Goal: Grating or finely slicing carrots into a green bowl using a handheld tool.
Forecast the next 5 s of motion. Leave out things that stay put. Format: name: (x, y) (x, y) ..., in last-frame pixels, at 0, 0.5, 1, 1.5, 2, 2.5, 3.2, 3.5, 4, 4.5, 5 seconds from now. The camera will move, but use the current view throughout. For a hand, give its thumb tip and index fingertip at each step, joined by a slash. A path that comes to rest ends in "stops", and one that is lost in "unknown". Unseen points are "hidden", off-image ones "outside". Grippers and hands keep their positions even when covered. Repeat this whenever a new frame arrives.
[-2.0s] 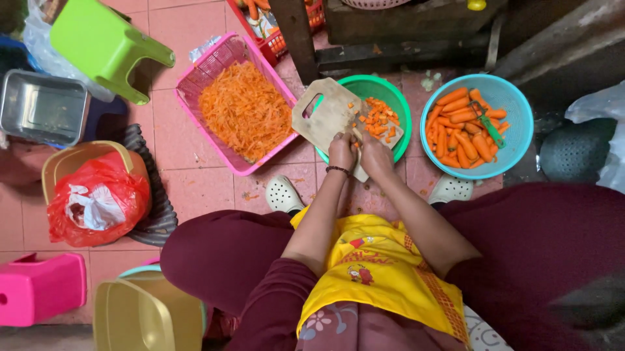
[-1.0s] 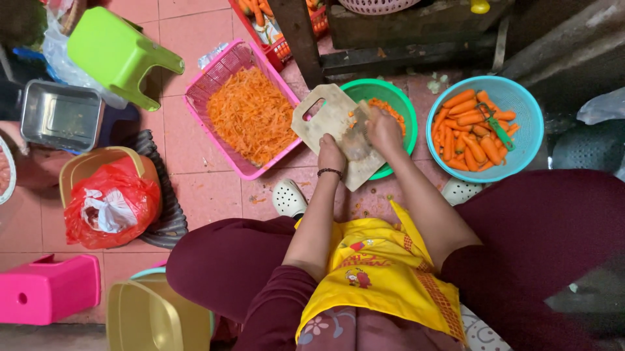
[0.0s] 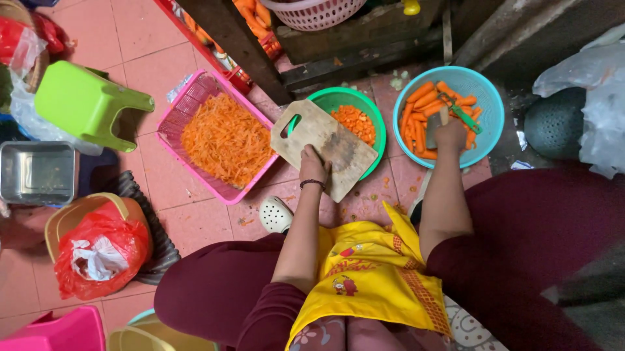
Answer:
crinkle cutter with wooden handle: (436, 127) (433, 123) (428, 133) (372, 111) (345, 134) (335, 138) (377, 177) (347, 139) (334, 142) stops
peeled carrot: hidden hidden hidden (401, 139) (333, 147) (334, 149) (321, 141) (332, 150) (331, 156) (326, 159) (330, 153)
left hand: (330, 163)/(312, 150) (334, 157)/(318, 145) (328, 150)/(322, 145) (321, 141)/(331, 143) (334, 154)/(330, 144) (335, 154)/(334, 147) (317, 148)/(311, 137) (331, 159)/(326, 148) (331, 161)/(332, 148) (322, 162)/(327, 148) (331, 156)/(327, 144)
right hand: (438, 126)/(449, 120) (431, 117)/(439, 124) (425, 133)/(436, 133) (375, 114)/(380, 112) (349, 143)/(350, 133) (341, 145)/(337, 129) (378, 178)/(376, 172) (348, 146)/(350, 133) (337, 147)/(336, 137) (340, 149)/(341, 130) (336, 152)/(337, 140)

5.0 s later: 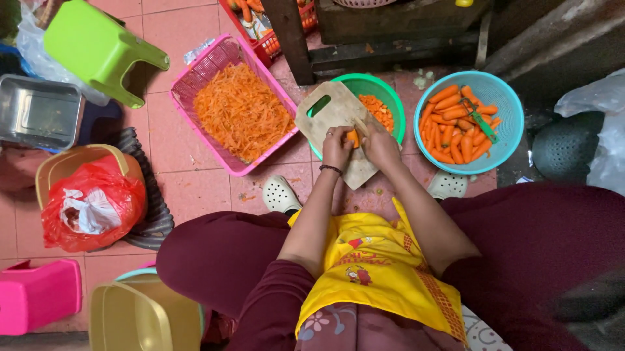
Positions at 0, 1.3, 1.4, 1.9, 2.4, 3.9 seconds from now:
crinkle cutter with wooden handle: (362, 130) (354, 129) (354, 127) (358, 129) (353, 129) (378, 122)
right hand: (361, 137)/(363, 125) (353, 140)/(357, 128) (355, 140)/(358, 129) (361, 138)/(362, 125) (356, 140)/(358, 132) (380, 125)/(386, 116)

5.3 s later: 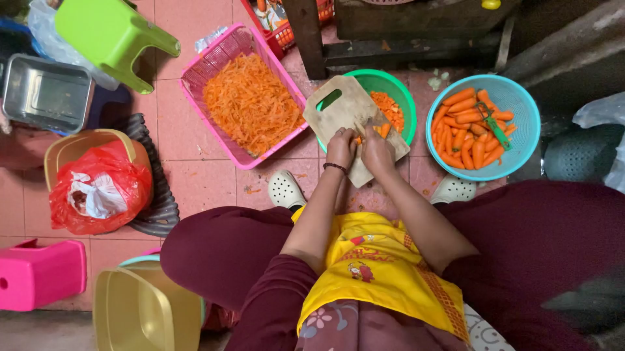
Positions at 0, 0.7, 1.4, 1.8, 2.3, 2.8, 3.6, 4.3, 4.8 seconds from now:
crinkle cutter with wooden handle: (361, 131) (362, 134) (383, 123) (400, 121) (369, 134) (361, 126) (359, 131) (370, 128) (364, 129)
peeled carrot: (357, 140) (356, 143) (364, 141) (372, 133) (350, 132) (359, 143) (358, 146) (358, 143) (357, 140)
left hand: (357, 142)/(356, 139) (355, 140)/(353, 139) (362, 141)/(360, 132) (372, 134)/(369, 124) (348, 127)/(343, 122) (358, 141)/(354, 136) (354, 142)/(353, 139) (350, 147)/(359, 140) (358, 146)/(356, 136)
right hand: (365, 143)/(366, 135) (361, 146)/(361, 137) (384, 126)/(392, 115) (399, 122)/(407, 117) (368, 139)/(373, 125) (366, 137)/(366, 130) (364, 142)/(364, 132) (372, 134)/(377, 129) (368, 141)/(370, 135)

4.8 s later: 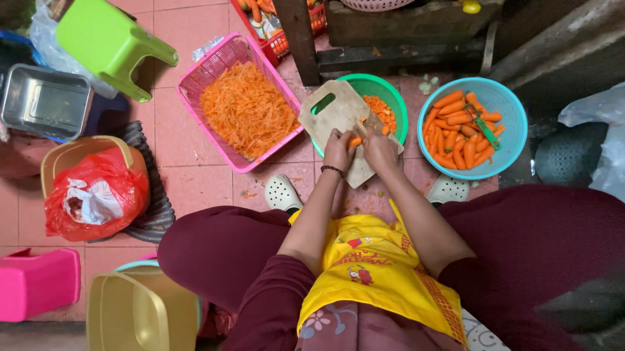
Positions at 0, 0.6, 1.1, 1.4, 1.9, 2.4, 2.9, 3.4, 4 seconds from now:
crinkle cutter with wooden handle: (361, 130) (358, 131) (358, 131) (356, 129) (354, 130) (354, 133) (410, 115) (373, 135) (383, 122)
short carrot piece: (386, 130) (386, 130) (386, 130) (386, 130) (386, 130) (386, 130) (413, 127) (418, 92) (359, 134)
left hand: (355, 147)/(353, 137) (355, 146)/(353, 138) (352, 144)/(350, 139) (352, 141)/(351, 136) (352, 142)/(350, 141) (349, 142)/(348, 141) (384, 131)/(378, 122) (376, 111)/(372, 95) (361, 140)/(352, 131)
right hand: (365, 141)/(368, 135) (364, 140)/(367, 132) (363, 140)/(367, 130) (360, 142)/(362, 132) (357, 145)/(360, 129) (358, 144)/(360, 129) (411, 114)/(418, 109) (372, 141)/(374, 133) (386, 126)/(390, 119)

